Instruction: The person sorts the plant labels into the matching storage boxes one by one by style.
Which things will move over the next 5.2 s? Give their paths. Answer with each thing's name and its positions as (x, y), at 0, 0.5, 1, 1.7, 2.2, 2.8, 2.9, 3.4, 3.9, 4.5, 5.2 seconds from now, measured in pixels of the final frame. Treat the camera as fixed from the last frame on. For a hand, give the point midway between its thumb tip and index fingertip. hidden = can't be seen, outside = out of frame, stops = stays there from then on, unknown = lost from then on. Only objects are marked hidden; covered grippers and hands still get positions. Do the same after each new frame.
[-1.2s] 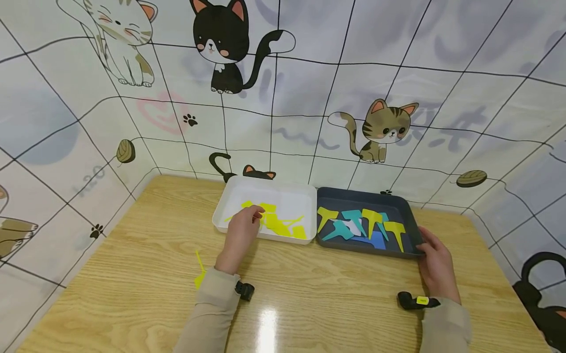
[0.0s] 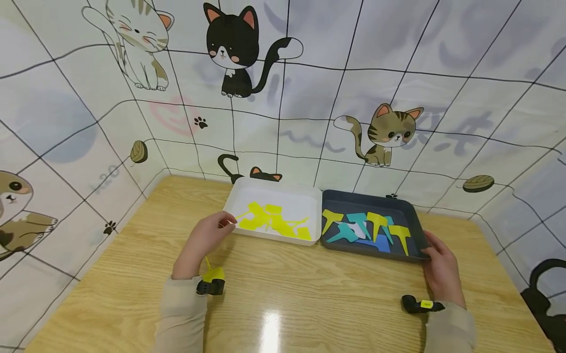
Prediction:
yellow plant label with thin stem: (213, 274) (213, 274) (213, 276) (226, 247) (233, 252) (251, 238) (254, 232) (275, 201) (297, 205) (302, 219) (299, 218)
left hand: (238, 225) (210, 247) (206, 254) (204, 260) (209, 264) (237, 255) (241, 252) (270, 225) (297, 220) stops

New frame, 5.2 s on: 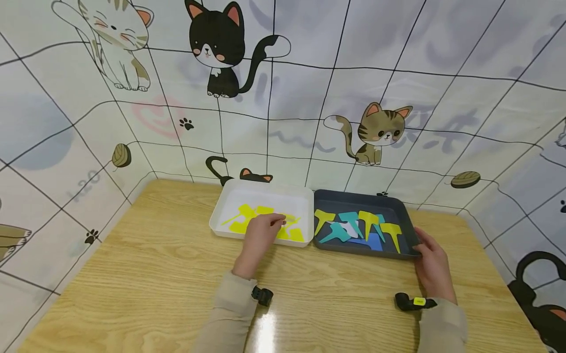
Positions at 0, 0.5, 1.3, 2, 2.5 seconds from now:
left hand: (288, 219) (290, 222) (291, 224) (295, 232) (296, 232)

